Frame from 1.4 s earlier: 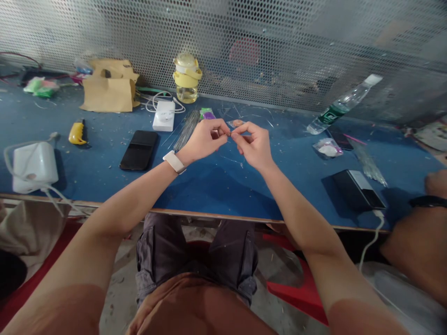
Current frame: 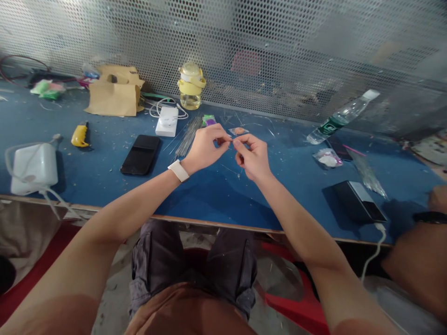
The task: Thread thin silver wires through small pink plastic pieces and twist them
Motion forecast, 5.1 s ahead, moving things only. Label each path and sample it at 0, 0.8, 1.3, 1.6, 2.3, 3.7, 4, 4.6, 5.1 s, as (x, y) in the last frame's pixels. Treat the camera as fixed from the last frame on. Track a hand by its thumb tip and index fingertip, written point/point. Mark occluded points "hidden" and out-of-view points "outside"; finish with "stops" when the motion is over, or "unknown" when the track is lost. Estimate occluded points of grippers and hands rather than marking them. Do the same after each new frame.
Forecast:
thin silver wire: (233, 141) (233, 144) (233, 142) (233, 141) (235, 145) (236, 138) (235, 139) (228, 155) (227, 152)
left hand: (226, 142)/(230, 146) (227, 142)/(231, 147) (226, 140)/(229, 145) (230, 144)/(229, 147) (237, 144)/(231, 150) (226, 163)/(225, 160) (225, 164)/(224, 161) (226, 163)/(223, 159) (230, 160)/(222, 158)
right hand: (231, 136)/(235, 145) (229, 140)/(236, 147) (230, 137)/(234, 145) (235, 139)/(234, 143) (237, 144)/(234, 147) (230, 161)/(230, 165) (228, 160)/(229, 164) (226, 158)/(228, 163) (228, 152)/(229, 159)

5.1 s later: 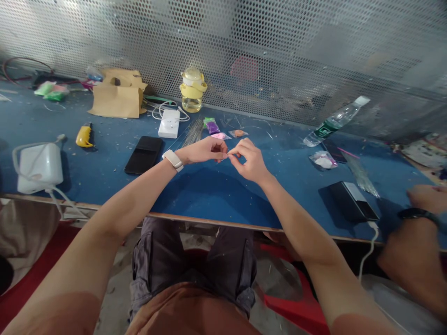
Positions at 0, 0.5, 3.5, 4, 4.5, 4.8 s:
left hand: (231, 160)/(223, 158) (227, 162)/(223, 160) (309, 202)/(303, 195) (225, 146)/(228, 146) (227, 149)/(228, 151) (230, 152)/(227, 154)
right hand: (230, 154)/(230, 160) (227, 156)/(226, 159) (230, 146)/(229, 150) (231, 148)/(232, 151) (228, 150)/(229, 154) (229, 151)/(230, 156)

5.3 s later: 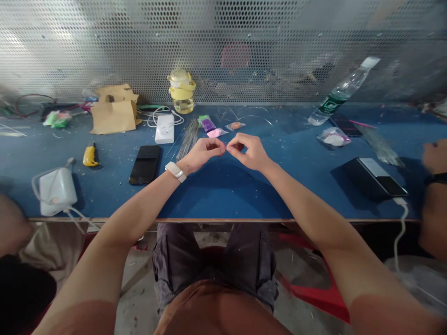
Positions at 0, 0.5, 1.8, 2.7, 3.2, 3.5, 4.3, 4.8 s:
thin silver wire: (227, 150) (226, 154) (231, 143) (228, 178) (227, 166) (228, 166) (224, 164) (224, 164)
left hand: (227, 152)/(224, 152) (224, 155)/(224, 154) (230, 150)/(225, 144) (220, 146)/(220, 148) (222, 164)/(221, 166) (221, 165)/(222, 166) (220, 169)/(218, 169) (221, 170)/(218, 171)
right hand: (227, 148)/(227, 151) (225, 155)/(228, 157) (228, 140)/(233, 143) (224, 167)/(228, 169) (227, 164)/(226, 164) (229, 163)/(225, 163) (225, 161)/(222, 162) (225, 163)/(222, 165)

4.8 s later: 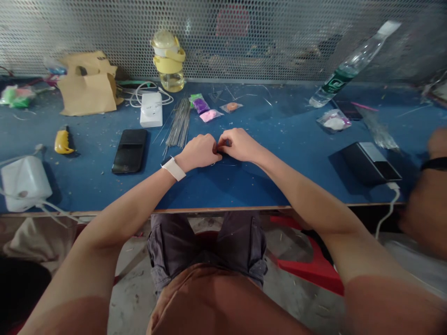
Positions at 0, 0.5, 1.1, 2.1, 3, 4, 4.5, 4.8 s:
thin silver wire: (219, 150) (219, 150) (229, 162) (230, 165) (223, 134) (223, 126) (221, 142) (221, 141)
left hand: (215, 157)/(212, 158) (214, 157)/(213, 157) (216, 155)/(216, 154) (209, 145)/(212, 149) (225, 128)/(221, 128) (229, 121)/(219, 126) (228, 146)/(218, 140) (229, 145)/(219, 140)
right hand: (220, 149)/(216, 151) (220, 147)/(218, 147) (219, 148)/(221, 148) (220, 149)/(221, 149) (224, 123)/(226, 125) (221, 120)/(224, 125) (217, 140)/(223, 140) (218, 137)/(221, 139)

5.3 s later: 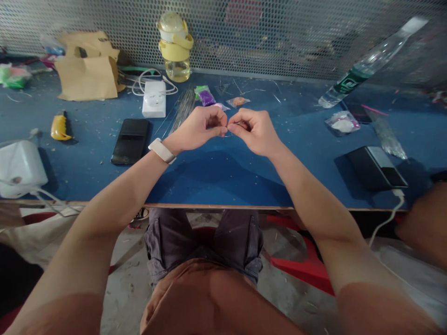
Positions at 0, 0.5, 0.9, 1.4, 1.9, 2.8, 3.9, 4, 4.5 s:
thin silver wire: (228, 130) (227, 129) (228, 128) (228, 126) (230, 123) (231, 121) (230, 118) (232, 136) (231, 144)
left hand: (234, 134)/(224, 129) (232, 132)/(223, 128) (229, 131)/(224, 126) (231, 124)/(226, 122) (235, 123)/(227, 121) (234, 120)/(227, 121) (229, 116)/(225, 123) (229, 115)/(225, 118) (229, 115)/(224, 115)
right hand: (222, 125)/(228, 130) (223, 123)/(228, 130) (227, 122)/(229, 129) (228, 119)/(230, 123) (230, 116)/(232, 123) (229, 116)/(233, 122) (231, 112)/(237, 117) (234, 109)/(239, 115) (235, 108)/(238, 117)

